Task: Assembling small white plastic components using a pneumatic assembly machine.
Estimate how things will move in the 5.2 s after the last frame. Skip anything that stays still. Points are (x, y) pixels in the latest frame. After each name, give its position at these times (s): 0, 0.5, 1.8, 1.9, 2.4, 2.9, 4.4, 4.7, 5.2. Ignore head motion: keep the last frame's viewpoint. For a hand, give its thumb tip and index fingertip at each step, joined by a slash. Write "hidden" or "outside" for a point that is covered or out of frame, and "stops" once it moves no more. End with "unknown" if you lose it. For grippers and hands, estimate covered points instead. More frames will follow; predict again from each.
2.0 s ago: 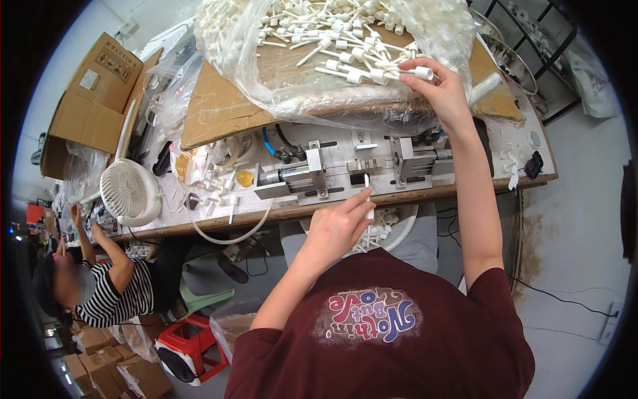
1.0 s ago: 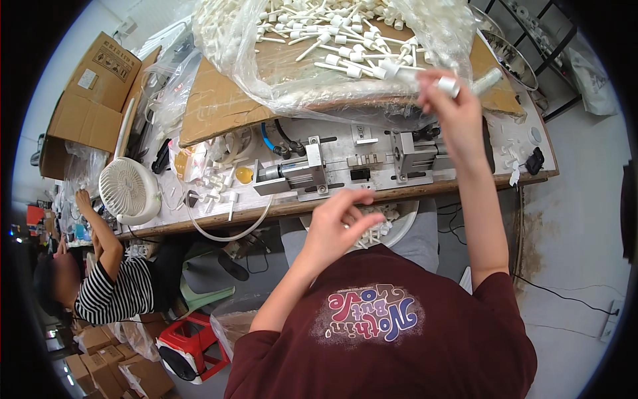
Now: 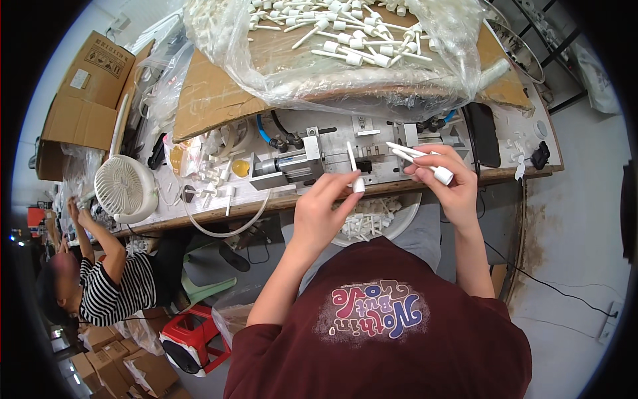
white plastic pump nozzle: (354, 168) (361, 153) (360, 151) (360, 150) (360, 157) hidden hidden hidden hidden
white plastic pump nozzle: (427, 168) (417, 174) (408, 175) (408, 175) (387, 179) (376, 179) hidden hidden hidden
white plastic pump nozzle: (410, 151) (401, 153) (396, 157) (396, 157) (376, 171) (347, 187) (358, 148) stops
white plastic pump nozzle: hidden hidden hidden hidden hidden hidden hidden (341, 52) (378, 30)
left hand: (357, 196)/(355, 176) (362, 188)/(365, 173) (366, 190)/(366, 176) (365, 187)/(366, 173) (372, 179)/(385, 170) (354, 181)/(359, 168) (362, 189)/(362, 172) stops
right hand: (421, 171)/(415, 161) (408, 179)/(407, 161) (403, 181)/(405, 166) (405, 181)/(405, 166) (391, 196)/(387, 181) (370, 210)/(372, 188) (356, 59)/(368, 30) (355, 62)/(357, 48) (389, 48)/(371, 17)

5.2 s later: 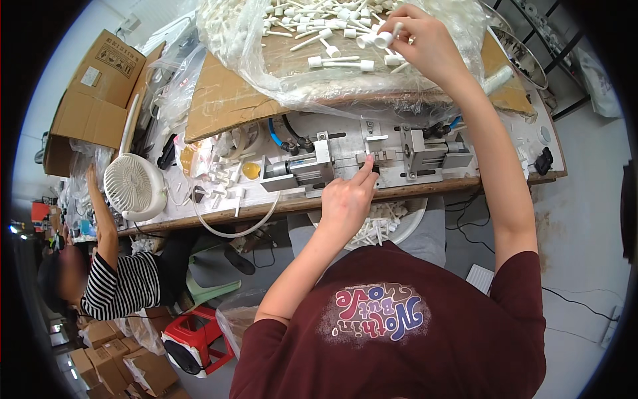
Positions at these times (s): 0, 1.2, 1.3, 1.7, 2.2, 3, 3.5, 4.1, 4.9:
white plastic pump nozzle: (371, 39) (384, 192) (380, 190) (369, 164) (368, 152) hidden hidden hidden hidden
white plastic pump nozzle: hidden (389, 180) (389, 175) (398, 167) (400, 172) (378, 183) (367, 153) (367, 152) hidden
white plastic pump nozzle: (387, 38) (425, 184) (430, 168) (440, 171) (442, 178) (444, 170) (438, 172) (402, 165) (366, 152)
left hand: (371, 191)/(373, 178) (375, 216)/(377, 195) (373, 213)/(375, 192) (371, 197)/(372, 181) (371, 193)/(373, 179) (380, 216)/(380, 193) (370, 192)/(374, 177) (373, 191)/(373, 177) (345, 67)/(334, 37)
right hand: (397, 56)/(380, 26) (406, 179)/(398, 164) (412, 172)/(406, 160) (422, 169)/(418, 160) (425, 175)/(421, 166) (424, 172)/(421, 161) (438, 182)/(430, 155) (395, 194)/(403, 175) (374, 187)/(376, 184)

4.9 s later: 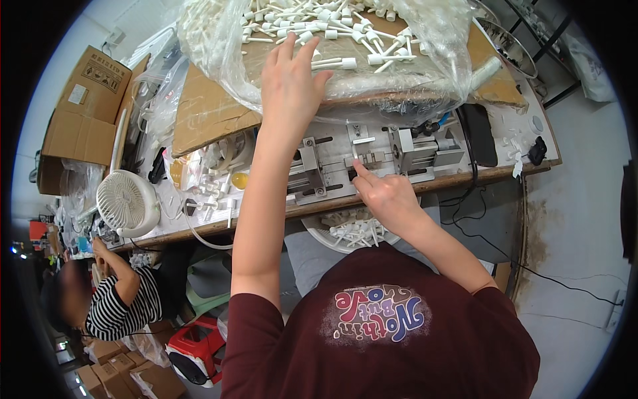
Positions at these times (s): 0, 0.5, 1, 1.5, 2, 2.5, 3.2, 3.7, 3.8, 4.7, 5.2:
white plastic pump nozzle: (337, 65) (343, 69) (392, 149) (373, 176) (356, 155) hidden hidden hidden hidden hidden hidden
white plastic pump nozzle: hidden hidden (375, 128) (324, 162) (328, 173) (355, 188) (356, 154) (364, 186) (364, 186) hidden hidden
white plastic pump nozzle: hidden hidden (376, 122) (334, 145) (334, 146) (351, 169) (340, 177) (340, 181) (349, 178) (358, 152) hidden
white plastic pump nozzle: hidden hidden hidden hidden hidden hidden hidden hidden hidden (414, 34) (428, 99)
white plastic pump nozzle: hidden hidden hidden hidden hidden hidden hidden hidden hidden (402, 49) (416, 115)
white plastic pump nozzle: hidden hidden hidden hidden hidden hidden hidden hidden hidden (383, 53) (389, 124)
white plastic pump nozzle: hidden hidden hidden hidden hidden hidden hidden hidden hidden (389, 40) (391, 106)
left hand: (329, 70)/(316, 40) (323, 68)/(329, 60) (350, 145)/(377, 127) (317, 164)/(319, 140) (311, 172)/(322, 144) (348, 193)/(347, 166) (350, 206)/(344, 180) (348, 208)/(344, 185) (356, 205)/(353, 186) (363, 194)/(365, 180) (380, 213)/(359, 177)
right hand: (365, 189)/(367, 187) (368, 192)/(370, 188) (402, 157)/(388, 139) (371, 206)/(372, 189) (363, 193)/(363, 185) (356, 216)/(355, 195) (369, 193)/(366, 185) (393, 78)/(387, 64) (389, 50)/(381, 42) (396, 39)/(395, 36) (408, 102)/(402, 97)

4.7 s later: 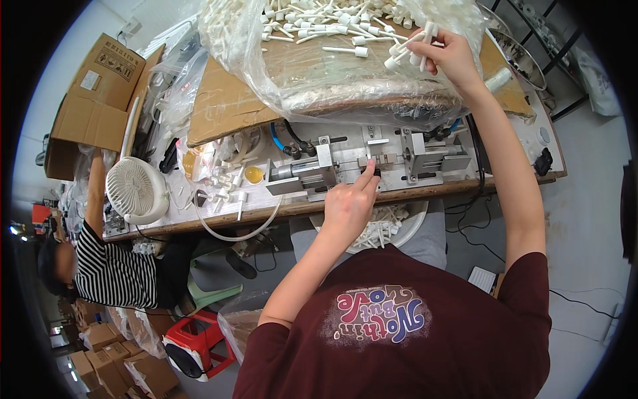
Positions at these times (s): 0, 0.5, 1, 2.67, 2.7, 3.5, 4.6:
white plastic pump nozzle: (428, 42) (440, 105) (399, 154) (369, 164) (370, 164) hidden hidden
white plastic pump nozzle: (416, 56) (428, 120) (383, 170) (377, 110) (379, 117) (371, 161) hidden
white plastic pump nozzle: (398, 59) (402, 127) (374, 176) (362, 115) (363, 124) (341, 167) (370, 158)
white plastic pump nozzle: (404, 46) (405, 109) (380, 165) (352, 108) (353, 117) (332, 162) (332, 171)
left hand: (372, 195)/(375, 181) (390, 212)/(371, 176) (393, 184)/(391, 163) (358, 115)/(354, 99) (360, 126)/(357, 110) (329, 173)/(336, 158) (332, 180)/(328, 158)
right hand: (410, 46)/(409, 42) (420, 107)/(415, 102) (396, 163)/(387, 161) (372, 196)/(371, 180) (371, 197)/(372, 178) (372, 199)/(372, 188) (369, 198)/(372, 183)

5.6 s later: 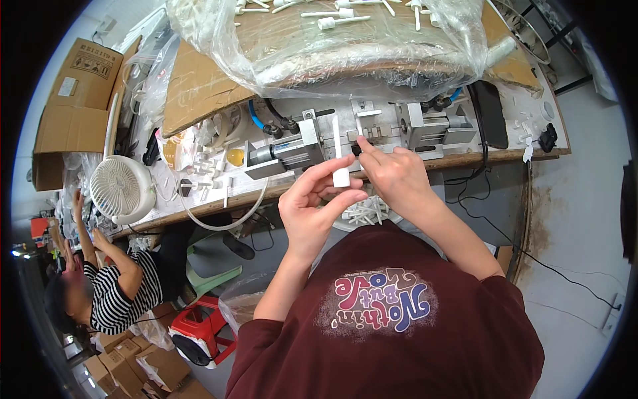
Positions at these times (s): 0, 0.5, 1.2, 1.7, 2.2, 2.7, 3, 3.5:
white plastic pump nozzle: (360, 131) (364, 156) hidden hidden hidden hidden hidden hidden
white plastic pump nozzle: (339, 157) (354, 161) (361, 127) (360, 128) hidden hidden hidden hidden
white plastic pump nozzle: hidden hidden hidden outside (367, 129) (365, 147) (360, 130) (362, 133)
white plastic pump nozzle: hidden hidden hidden outside (387, 134) (409, 145) (417, 140) (402, 160)
white plastic pump nozzle: hidden hidden hidden (395, 1) (399, 146) (436, 157) (447, 165) (428, 179)
left hand: (356, 188)/(345, 158) (360, 190)/(356, 171) (368, 171)/(369, 155) (369, 173)/(369, 157) (383, 166)/(379, 139) (364, 179)/(370, 158) (364, 173)/(367, 155) (380, 181)/(376, 157)
right hand: (372, 168)/(371, 161) (338, 49)/outside (349, 40)/(338, 22) (365, 7)/outside (380, 132)/(372, 125) (415, 140)/(420, 134) (429, 145)/(431, 134) (397, 175)/(405, 156)

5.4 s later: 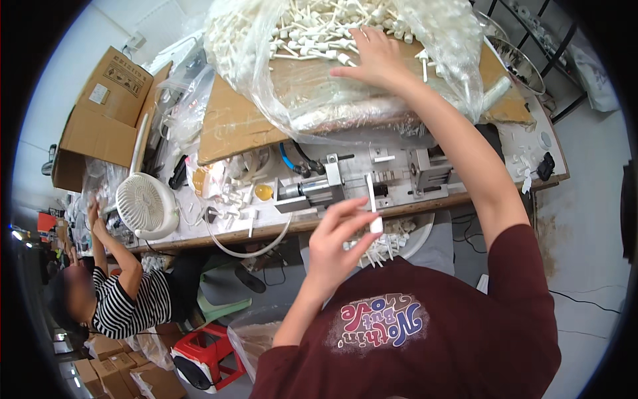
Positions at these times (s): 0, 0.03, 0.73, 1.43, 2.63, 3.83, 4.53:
white plastic pump nozzle: (374, 205) (374, 207) (382, 187) (379, 171) hidden hidden hidden
white plastic pump nozzle: hidden hidden (375, 88) (382, 69) (379, 192) hidden hidden
white plastic pump nozzle: hidden hidden hidden (399, 69) (423, 169) (382, 189) (379, 172)
white plastic pump nozzle: hidden hidden hidden (413, 89) (439, 190) (407, 187) (420, 194)
left hand: (375, 235)/(374, 215) (376, 237)/(375, 218) (384, 215)/(384, 201) (383, 210)/(385, 196) (381, 218)/(382, 198) (387, 218)/(387, 198) (386, 211)/(385, 193)
right hand: (338, 70)/(355, 34) (338, 67)/(357, 31) (381, 89)/(364, 67) (391, 78)/(393, 64) (436, 173)/(430, 168) (409, 207)/(406, 193) (432, 191)/(433, 167)

